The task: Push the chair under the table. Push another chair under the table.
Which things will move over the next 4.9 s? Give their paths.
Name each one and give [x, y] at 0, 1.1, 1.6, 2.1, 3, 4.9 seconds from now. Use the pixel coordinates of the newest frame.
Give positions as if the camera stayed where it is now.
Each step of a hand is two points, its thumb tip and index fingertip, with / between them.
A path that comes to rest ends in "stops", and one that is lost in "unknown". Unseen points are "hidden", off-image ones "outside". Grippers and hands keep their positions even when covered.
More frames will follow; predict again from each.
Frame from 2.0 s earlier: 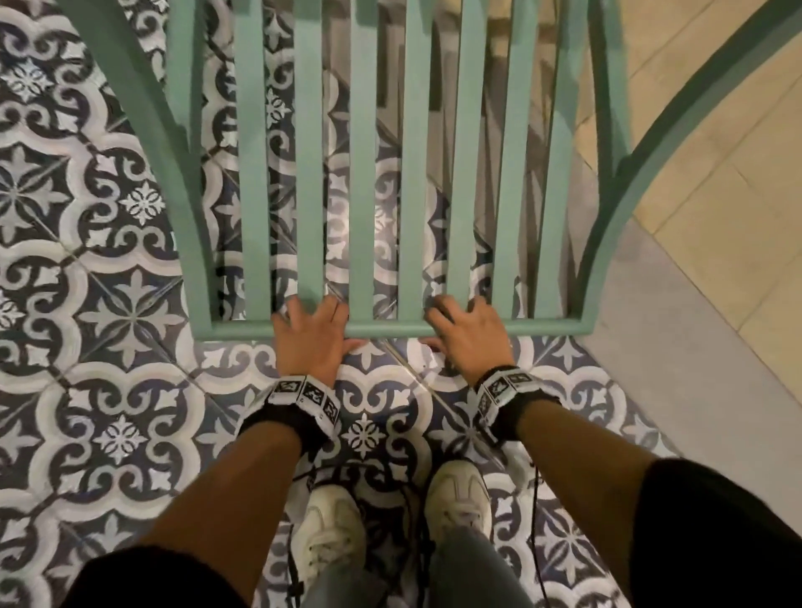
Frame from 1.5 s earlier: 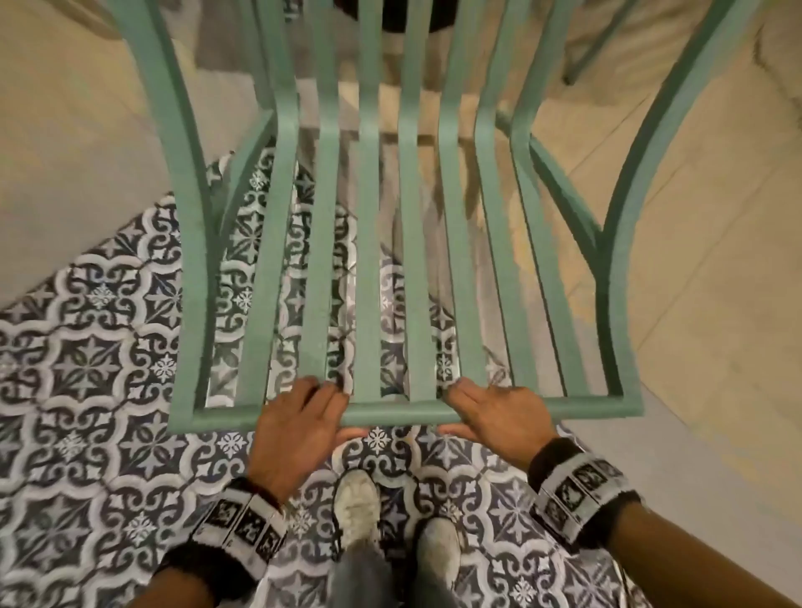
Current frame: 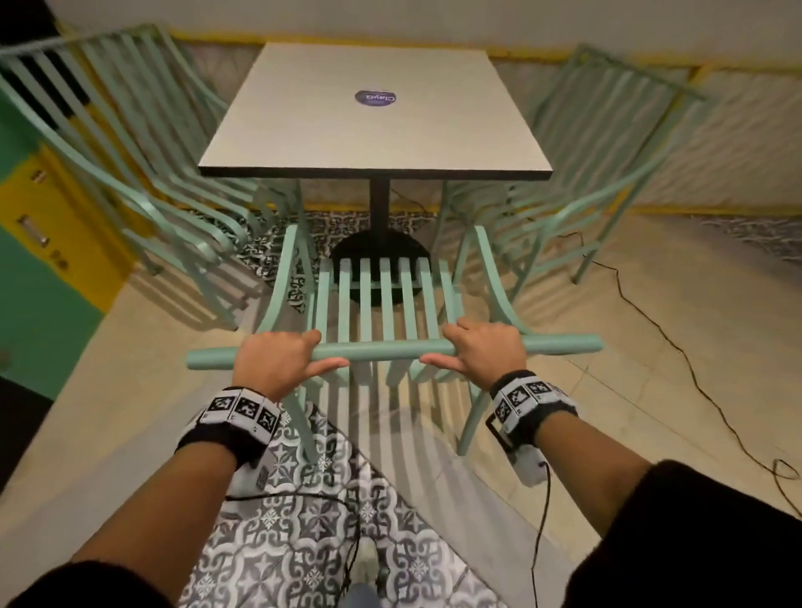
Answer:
green slatted metal armchair: [558, 182] [558, 182] [558, 182] [558, 182] [605, 166] [618, 161]
left hand: [354, 343]/[304, 365] [588, 349]/[580, 339] [684, 230]/[663, 223] [652, 171]/[624, 168] [642, 203]/[618, 210] unknown
right hand: [419, 351]/[460, 353] [598, 343]/[599, 327] [705, 224]/[696, 200] [661, 156]/[651, 141] [665, 187]/[660, 184] unknown

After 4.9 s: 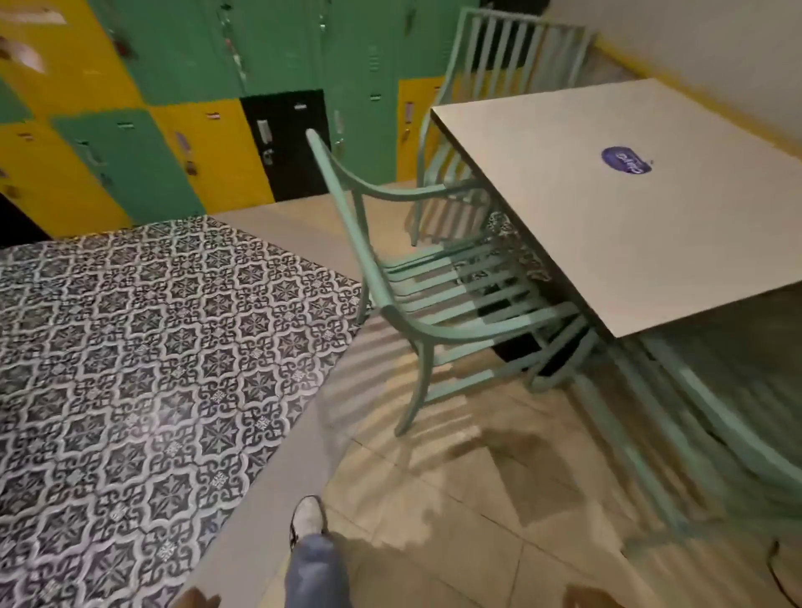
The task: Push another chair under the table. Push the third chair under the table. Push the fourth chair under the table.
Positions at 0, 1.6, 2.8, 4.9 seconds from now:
green slatted metal armchair: [501, 81] [501, 81] [484, 84] [486, 95]

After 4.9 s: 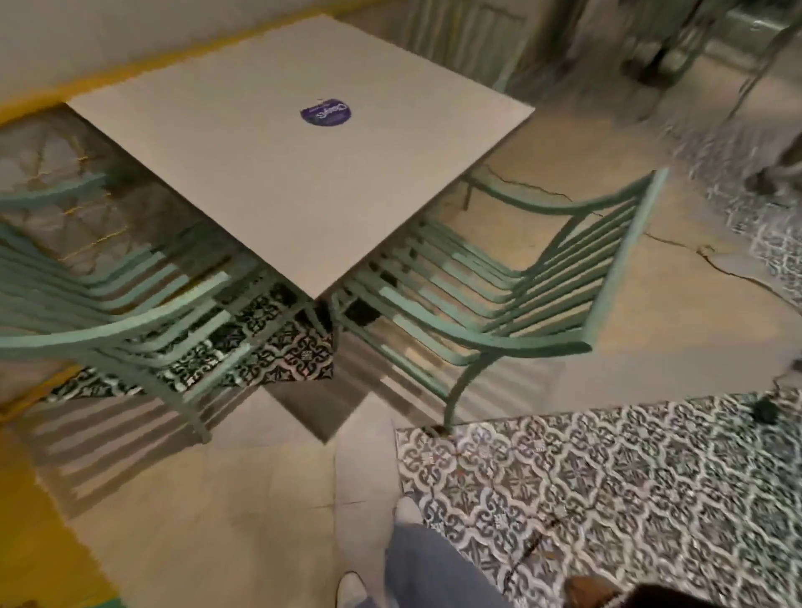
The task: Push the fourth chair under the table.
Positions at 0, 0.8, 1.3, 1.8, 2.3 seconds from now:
green slatted metal armchair: [495, 301] [495, 301] [443, 299] [430, 295] [419, 286]

